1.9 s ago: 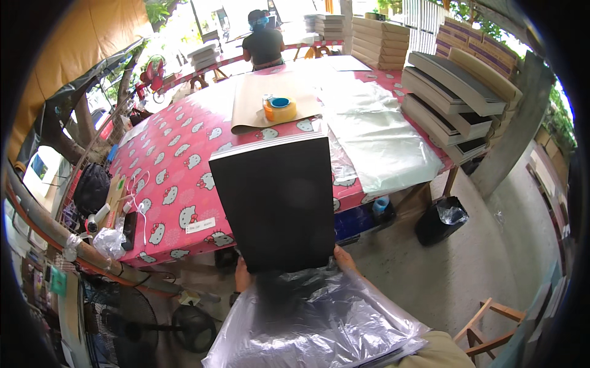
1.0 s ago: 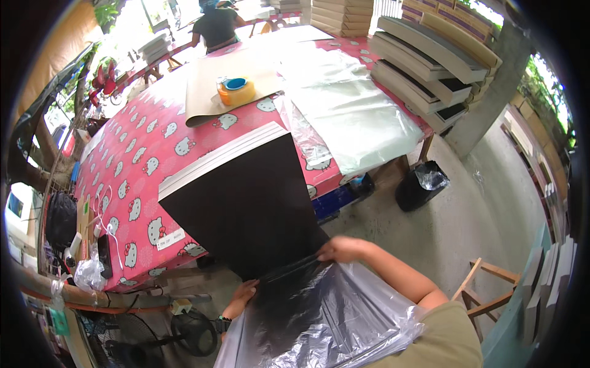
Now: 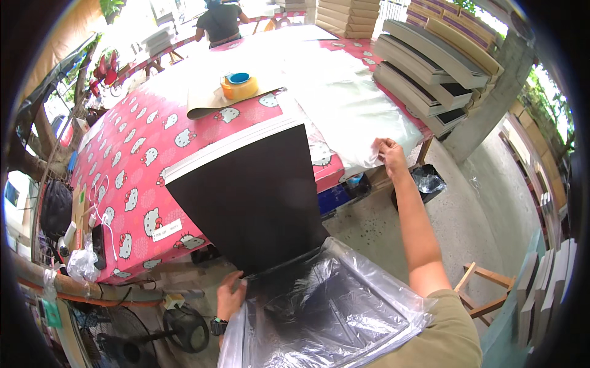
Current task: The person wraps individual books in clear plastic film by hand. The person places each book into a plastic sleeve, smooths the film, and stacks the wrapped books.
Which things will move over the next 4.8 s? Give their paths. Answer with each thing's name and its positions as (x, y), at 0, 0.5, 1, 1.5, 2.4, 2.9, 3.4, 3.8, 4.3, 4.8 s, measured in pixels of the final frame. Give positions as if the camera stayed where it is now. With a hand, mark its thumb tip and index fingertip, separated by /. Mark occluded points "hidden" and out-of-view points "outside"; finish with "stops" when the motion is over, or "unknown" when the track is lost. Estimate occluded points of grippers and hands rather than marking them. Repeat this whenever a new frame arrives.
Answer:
large book with black and white pages: (260, 216) (229, 202) stops
clear plastic sleeve: (355, 129) (304, 258) (279, 250) (278, 256) (275, 253) (267, 273) (321, 199) (254, 294) (234, 295) (270, 244)
clear plastic sleeve: hidden hidden hidden hidden hidden hidden (193, 274) (221, 249) hidden hidden
left hand: (245, 283)/(241, 273) (300, 252)/(274, 205) (260, 216)/(264, 211) (248, 216)/(265, 224) (251, 221)/(262, 220) (228, 242)/(236, 241) (136, 273)/(148, 268) (170, 280)/(191, 272) (152, 287)/(168, 261) (178, 243)/(170, 209)
right hand: (376, 139)/(374, 141) (270, 219)/(273, 217) (273, 209)/(275, 207) (271, 213)/(277, 215) (271, 220)/(277, 221) (291, 273)/(286, 273) (294, 208)/(286, 210) (322, 311)/(310, 308) (347, 299)/(325, 296) (342, 191)/(333, 182)

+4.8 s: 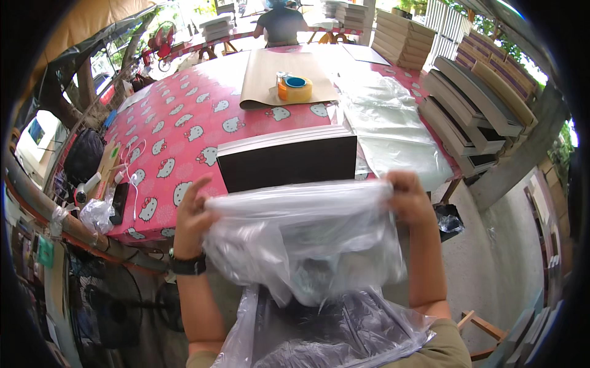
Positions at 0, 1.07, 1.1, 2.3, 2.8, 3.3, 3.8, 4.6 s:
large book with black and white pages: (289, 170) (294, 199) (294, 205) (293, 211) (294, 183) stops
clear plastic sleeve: (302, 235) (307, 247) (310, 258) (326, 318) (319, 314) stops
clear plastic sleeve: hidden hidden hidden (203, 223) (233, 243) (286, 209) (292, 234) (354, 244)
left hand: (211, 216)/(210, 183) (251, 275)/(255, 272) (252, 276)/(256, 273) (238, 233)/(231, 220) (301, 230)/(301, 208) (283, 222)/(281, 202) (276, 205)/(276, 222) (302, 276)/(295, 236)
right hand: (376, 201)/(369, 192) (353, 248)/(352, 243) (352, 248)/(352, 244) (318, 308)/(295, 297) (301, 234)/(295, 221) (311, 216)/(313, 216) (307, 214)/(312, 215) (307, 222)/(306, 226)

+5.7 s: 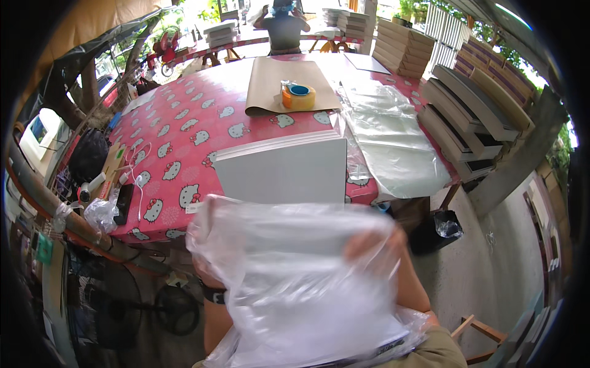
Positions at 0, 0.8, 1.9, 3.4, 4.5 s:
large book with black and white pages: (284, 179) (295, 219) (301, 208) (299, 183) (299, 183)
clear plastic sleeve: (295, 267) (296, 210) (326, 323) stops
bunch of clear plastic sleeves: hidden hidden hidden (314, 240) (286, 248)
left hand: (202, 241)/(213, 215) (224, 219)/(237, 217) (278, 301)/(289, 293) (308, 218)/(308, 206) (264, 228)/(274, 229)
right hand: (382, 256)/(371, 258) (364, 196)/(357, 194) (333, 276)/(328, 272) (314, 209)/(317, 206) (312, 247)/(312, 240)

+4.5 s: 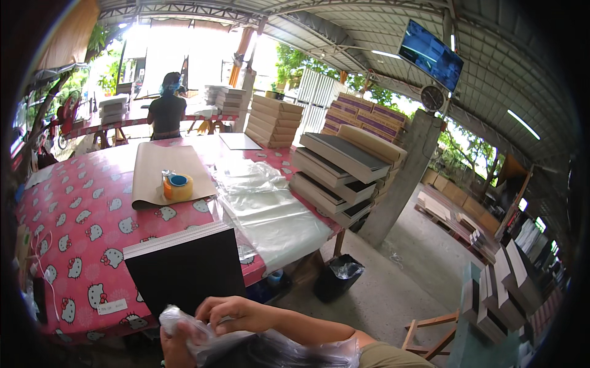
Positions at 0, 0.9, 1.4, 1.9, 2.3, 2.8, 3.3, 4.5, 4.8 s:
large book with black and white pages: (189, 271) (189, 271) (189, 271) (189, 271) (202, 302) (190, 287) (196, 307) (207, 316) (206, 313)
clear plastic sleeve: hidden (271, 275) (194, 363) (197, 348) (182, 271) (203, 314) (198, 311) outside outside
bunch of clear plastic sleeves: (198, 336) (165, 347) (164, 332) (168, 333) (171, 333) outside outside outside (180, 367)
left hand: (172, 323)/(181, 322) (93, 343)/(90, 338) (137, 351)/(152, 341) (142, 355)/(133, 334) (126, 278)/(116, 258) (147, 339)/(150, 339) outside (191, 367)/(183, 364) (190, 363)/(187, 366)
right hand: (218, 329)/(217, 324) (325, 228)/(320, 237) (264, 359)/(255, 358) (280, 339)/(256, 339) (242, 243)/(233, 227) (268, 285)/(259, 282) (260, 320)/(258, 316) (276, 325)/(268, 326) (260, 330)/(261, 331)

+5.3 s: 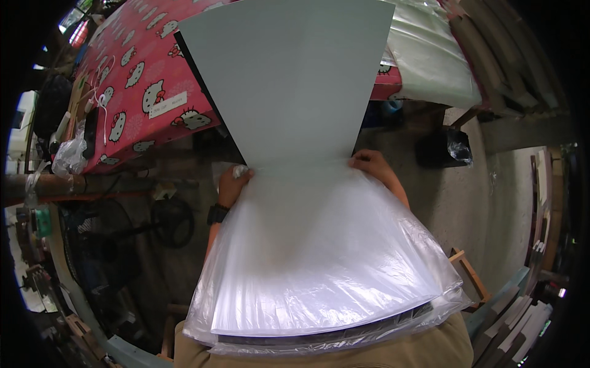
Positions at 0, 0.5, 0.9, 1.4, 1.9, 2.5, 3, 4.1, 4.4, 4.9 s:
large book with black and white pages: (295, 115) (296, 113) (291, 112) (288, 61) (288, 61) (288, 61) (288, 61) (288, 61) (288, 61) (291, 107)
bunch of clear plastic sleeves: (235, 172) (223, 164) (137, 163) (298, 132) (299, 128) (302, 142) (164, 157) (202, 129) (215, 113) (229, 159)
clear plastic sleeve: hidden hidden hidden hidden hidden hidden (311, 149) (289, 51) (301, 23) (313, 186)
left hand: (252, 170)/(246, 171) (223, 162)/(215, 159) (41, 177)/(75, 100) (287, 98)/(289, 68) (286, 112)/(286, 93) (270, 118)/(289, 116) (130, 125)/(125, 105) (181, 88)/(176, 52) (185, 44)/(177, 25) (236, 168)/(232, 162)
right hand: (353, 157)/(354, 161) (365, 142)/(366, 141) (338, 189)/(327, 178) (315, 106)/(318, 97) (314, 93)/(320, 98) (345, 77)/(342, 88) (440, 96)/(432, 89) (427, 77)/(416, 55) (412, 32)/(407, 24) (378, 158)/(373, 152)

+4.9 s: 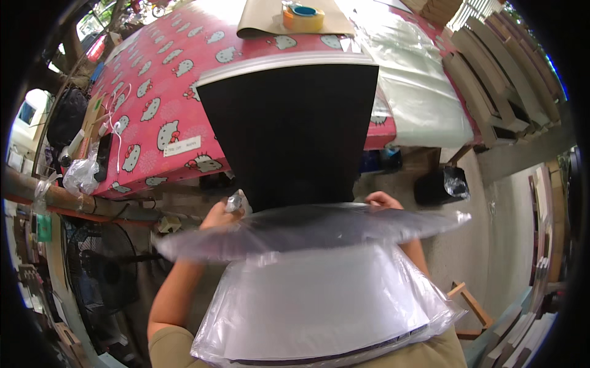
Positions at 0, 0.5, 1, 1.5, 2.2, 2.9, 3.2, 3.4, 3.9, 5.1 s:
large book with black and white pages: (295, 156) (294, 162) (294, 165) (296, 164) (297, 150) (280, 122) stops
bunch of clear plastic sleeves: (237, 202) (204, 204) (243, 218) (244, 218) (164, 194) (278, 177) (271, 186) (257, 187) (256, 194) (134, 187)
clear plastic sleeve: (313, 230) (319, 290) (317, 296) (314, 295) (313, 292) stops
left hand: (243, 212)/(239, 206) (192, 181)/(190, 178) (258, 217)/(259, 220) (255, 211)/(252, 208) (102, 209)/(102, 172) (292, 166)/(294, 156) (276, 164)/(281, 162) (267, 165)/(274, 163) (268, 171)/(275, 169) (152, 202)/(140, 171)
right hand: (373, 203)/(369, 197) (383, 218)/(366, 211) (318, 232)/(308, 220) (325, 227)/(316, 217) (300, 224)/(289, 213) (309, 160)/(311, 162) (302, 164)/(307, 166) (288, 171)/(291, 168) (288, 173)/(288, 174) (351, 163)/(345, 157)

